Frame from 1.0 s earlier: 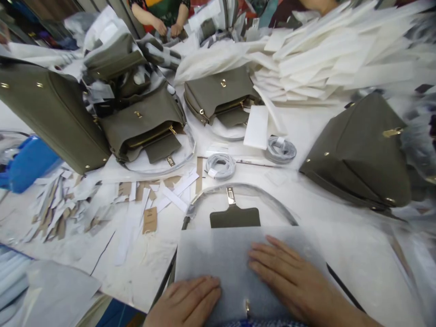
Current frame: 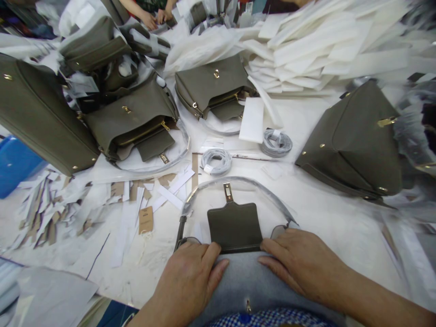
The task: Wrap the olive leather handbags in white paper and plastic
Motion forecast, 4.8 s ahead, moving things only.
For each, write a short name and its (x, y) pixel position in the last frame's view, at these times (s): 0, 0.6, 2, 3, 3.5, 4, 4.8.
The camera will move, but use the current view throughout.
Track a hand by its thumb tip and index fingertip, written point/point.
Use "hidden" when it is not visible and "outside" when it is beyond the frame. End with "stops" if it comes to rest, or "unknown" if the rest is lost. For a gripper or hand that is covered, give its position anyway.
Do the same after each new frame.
olive leather handbag: (240, 268) (240, 268) (237, 261) (226, 243) (230, 237) stops
white wrapping paper sheet: (242, 282) (250, 284) outside outside outside stops
flat white foam pad: (252, 119) (252, 119) (252, 119) (252, 119) (252, 119) (254, 115) (238, 243)
left hand: (224, 258)/(217, 255) (233, 273)/(240, 263) outside outside outside outside outside
right hand: (259, 257)/(267, 253) (255, 247)/(266, 249) (260, 308)/(237, 315) (244, 311)/(243, 303) (246, 249)/(244, 237) (269, 139)/(265, 132) (289, 303)/(265, 265)

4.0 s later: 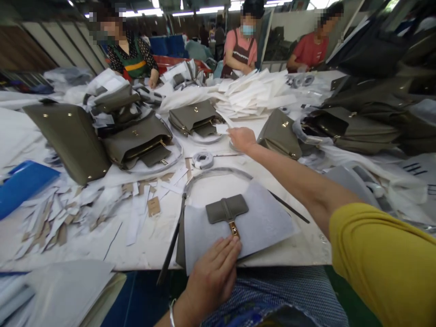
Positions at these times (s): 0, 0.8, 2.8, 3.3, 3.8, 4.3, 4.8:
olive leather handbag: (229, 221) (229, 221) (229, 221) (229, 221) (229, 221) (229, 221) (221, 213)
white wrapping paper sheet: (235, 227) (235, 227) (235, 227) (235, 227) (235, 227) (235, 227) (220, 253)
flat white foam pad: (223, 129) (227, 208) hidden hidden hidden (236, 215) (231, 216)
white foam tube: hidden hidden hidden outside outside (248, 272) (263, 254)
right hand: (231, 136)/(229, 135) (256, 214)/(241, 201) outside outside (70, 242)/(63, 233) (312, 253)/(296, 236) (291, 246)/(282, 244)

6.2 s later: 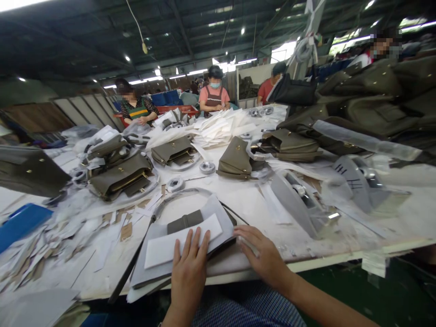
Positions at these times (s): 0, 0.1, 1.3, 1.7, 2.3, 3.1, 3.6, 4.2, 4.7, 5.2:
olive leather handbag: (185, 242) (184, 241) (186, 230) (170, 227) (164, 227) (165, 224) (167, 226) (172, 244) (185, 241) (181, 238)
white wrapping paper sheet: (163, 265) (162, 267) (174, 221) (152, 219) (148, 216) (147, 217) (150, 216) (193, 219) (201, 224) (159, 260)
flat white foam pad: (184, 241) (183, 240) (134, 258) (119, 259) (117, 266) (111, 270) (116, 268) (161, 243) (189, 239) (191, 246)
white foam tube: (167, 279) (162, 281) (178, 245) (161, 241) (157, 239) (155, 239) (156, 242) (121, 307) (130, 313) (106, 326)
thin translucent paper strip: hidden hidden hidden hidden (219, 219) (259, 252) (232, 268) (232, 285) (232, 285) (219, 205)
left hand: (200, 253)/(209, 233) (200, 252)/(209, 233) (170, 256)/(158, 243) (157, 252)/(130, 243) (159, 250)/(128, 239) (159, 249)/(127, 238) (162, 250)/(134, 236) (183, 255)/(185, 236) (210, 251)/(215, 234) (213, 264)/(218, 245)
right hand: (240, 243)/(232, 234) (242, 243)/(237, 231) (205, 186)/(204, 178) (217, 194)/(215, 196) (207, 222)/(209, 208) (253, 258)/(245, 251) (216, 242)/(217, 219) (219, 259)/(211, 252) (219, 210)/(214, 208) (207, 208)/(212, 197)

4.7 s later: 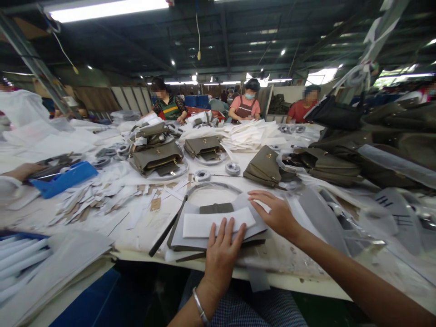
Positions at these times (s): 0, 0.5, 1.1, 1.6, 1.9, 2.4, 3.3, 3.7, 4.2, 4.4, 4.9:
white wrapping paper sheet: (235, 211) (193, 230) stops
flat white foam pad: (218, 223) (220, 229) (215, 222) (214, 216) stops
white foam tube: (187, 255) (174, 256) (174, 256) hidden hidden hidden hidden hidden hidden hidden hidden
thin translucent paper strip: (256, 275) (243, 204) (235, 197) (244, 212) (246, 226) (250, 231) (247, 232) (246, 235) (247, 253) (250, 264) (247, 266)
left hand: (236, 240)/(245, 225) (240, 251)/(248, 235) (232, 242)/(241, 227) (228, 233)/(236, 221) (225, 233)/(234, 219) (234, 236)/(242, 220) (235, 236)/(242, 221) (228, 236)/(242, 220) (227, 237)/(243, 221) (228, 237)/(244, 222) (235, 238)/(244, 223)
right hand: (253, 203)/(248, 201) (231, 203)/(236, 195) (236, 200)/(238, 198) (247, 219)/(240, 210) (253, 229)/(238, 225) (259, 245)/(247, 234) (236, 204)/(232, 205) (261, 260)/(253, 250) (257, 266)/(254, 267) (262, 280)/(257, 283) (228, 204)/(223, 199)

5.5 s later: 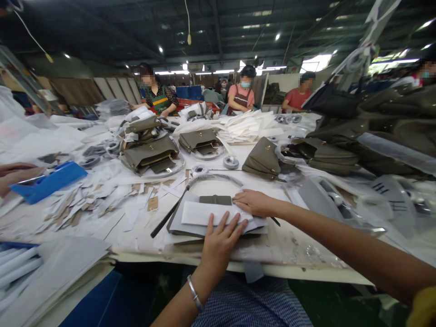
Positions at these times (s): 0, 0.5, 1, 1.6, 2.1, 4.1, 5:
thin translucent paper strip: (252, 263) (252, 263) (252, 263) (250, 254) (250, 255) hidden hidden
left hand: (239, 236)/(247, 222) (237, 235)/(247, 221) (232, 234)/(242, 217) (233, 234)/(243, 217) (244, 232)/(245, 217) (231, 230)/(246, 221) (242, 227)/(246, 219)
right hand: (235, 205)/(233, 207) (245, 216)/(236, 210) (251, 229)/(242, 223) (253, 239)/(246, 236) (253, 243)/(246, 240) (273, 259)/(261, 251) unknown

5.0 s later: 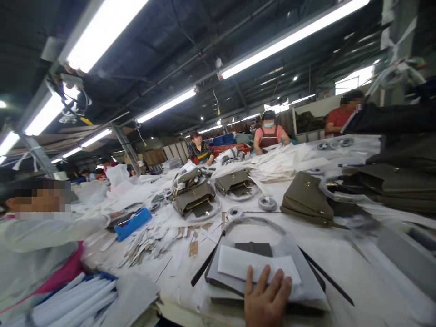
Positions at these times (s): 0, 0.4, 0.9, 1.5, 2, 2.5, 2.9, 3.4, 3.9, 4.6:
flat white foam pad: (258, 267) (257, 266) (259, 267) (256, 265) (250, 267) (251, 265) (247, 266) stops
thin translucent paper strip: hidden outside outside (289, 287) (293, 289) (295, 280) (290, 275) (290, 274) (291, 276) (292, 280)
left hand: (288, 292)/(292, 280) (287, 299)/(291, 279) (290, 293)/(294, 282) (280, 291)/(287, 292) (281, 299)/(285, 285) (281, 298)/(288, 274) (279, 300)/(289, 276) (279, 299)/(289, 278) (282, 301)/(290, 277) (285, 300)/(288, 275)

